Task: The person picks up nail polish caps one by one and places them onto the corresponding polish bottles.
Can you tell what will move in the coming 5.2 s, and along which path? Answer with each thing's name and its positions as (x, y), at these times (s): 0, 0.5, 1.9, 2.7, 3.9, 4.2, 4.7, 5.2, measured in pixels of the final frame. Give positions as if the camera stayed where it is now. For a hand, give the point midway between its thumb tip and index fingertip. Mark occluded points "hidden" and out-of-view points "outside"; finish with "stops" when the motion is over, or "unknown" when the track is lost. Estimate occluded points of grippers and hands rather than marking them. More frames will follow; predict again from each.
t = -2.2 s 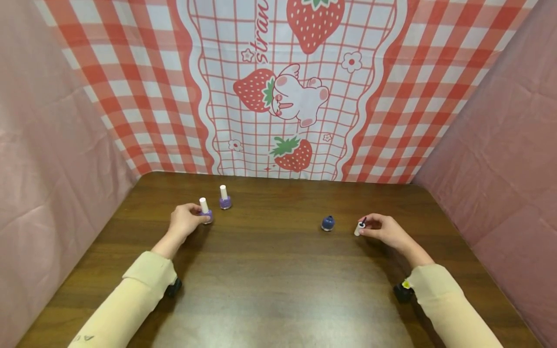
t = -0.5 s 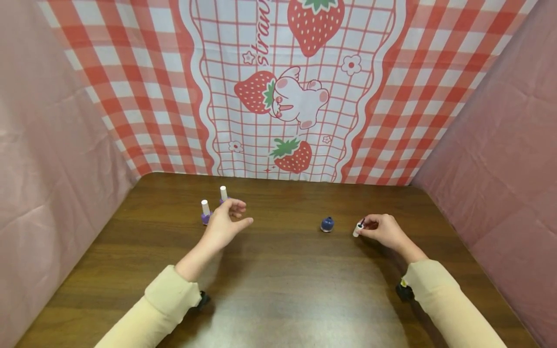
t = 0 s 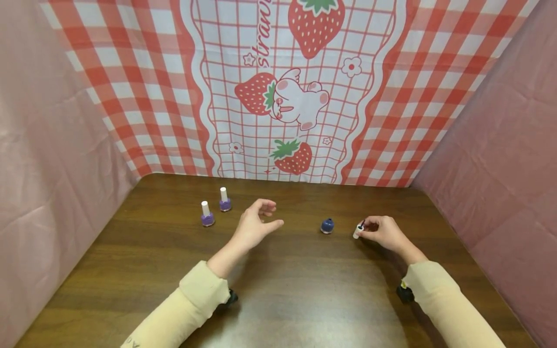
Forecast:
dark blue nail polish bottle: (327, 226) (327, 226) (328, 226) (328, 225) (317, 218) (309, 212) (299, 203) (293, 197)
white nail polish cap with brush: (359, 232) (358, 232) (358, 231) (358, 232) (359, 219) (358, 212) (356, 198) (355, 183)
left hand: (284, 212) (299, 208) (329, 223) (332, 225) (322, 218) (314, 213) (305, 205) (299, 197)
right hand: (364, 231) (363, 231) (363, 231) (361, 232) (361, 221) (360, 214) (358, 202) (358, 186)

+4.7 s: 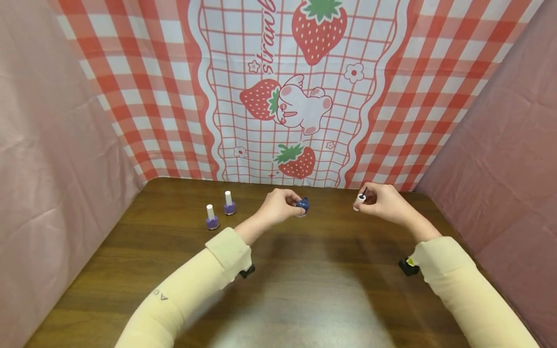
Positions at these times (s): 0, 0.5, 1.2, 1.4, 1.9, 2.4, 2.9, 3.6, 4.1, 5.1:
dark blue nail polish bottle: (303, 206) (297, 200) (283, 204) (281, 205) (282, 220) (282, 230) (285, 235) (285, 237) stops
white nail polish cap with brush: (359, 201) (358, 186) (350, 178) (347, 179) (339, 194) (329, 209) (323, 220) (323, 225) (322, 225) (317, 227)
left hand: (308, 208) (303, 200) (289, 205) (287, 207) (289, 222) (289, 230) (292, 235) (294, 238) stops
right hand: (361, 205) (361, 189) (352, 181) (350, 183) (345, 198) (333, 211) (325, 221) (325, 226) (323, 227) (318, 229)

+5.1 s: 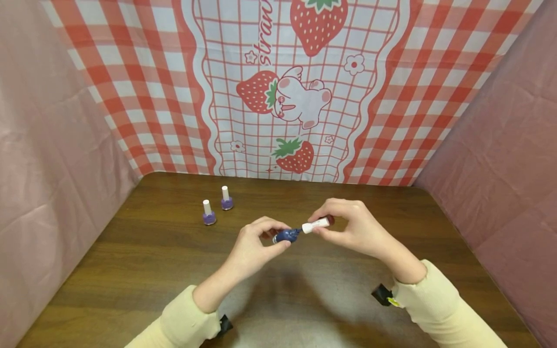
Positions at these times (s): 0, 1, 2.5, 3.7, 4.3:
dark blue nail polish bottle: (286, 236) (294, 235) (300, 228) stops
white nail polish cap with brush: (316, 224) (309, 221) (306, 209) (305, 214) (306, 215)
left hand: (296, 236) (303, 233) (307, 226) stops
right hand: (317, 226) (310, 222) (310, 210) (306, 206) (308, 210)

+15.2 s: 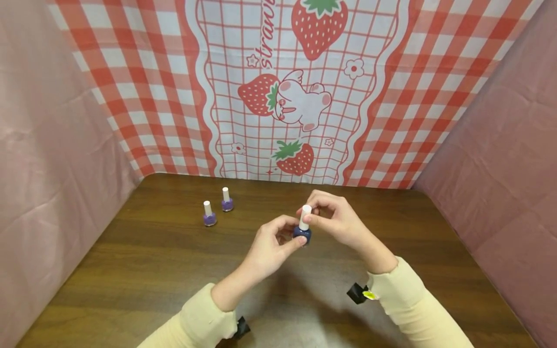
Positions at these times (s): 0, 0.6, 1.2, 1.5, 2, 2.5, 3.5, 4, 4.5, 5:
right hand: (308, 218) (310, 215) (304, 212) (304, 207) (307, 215) (306, 215) (308, 217) (302, 212) (305, 218) (305, 218)

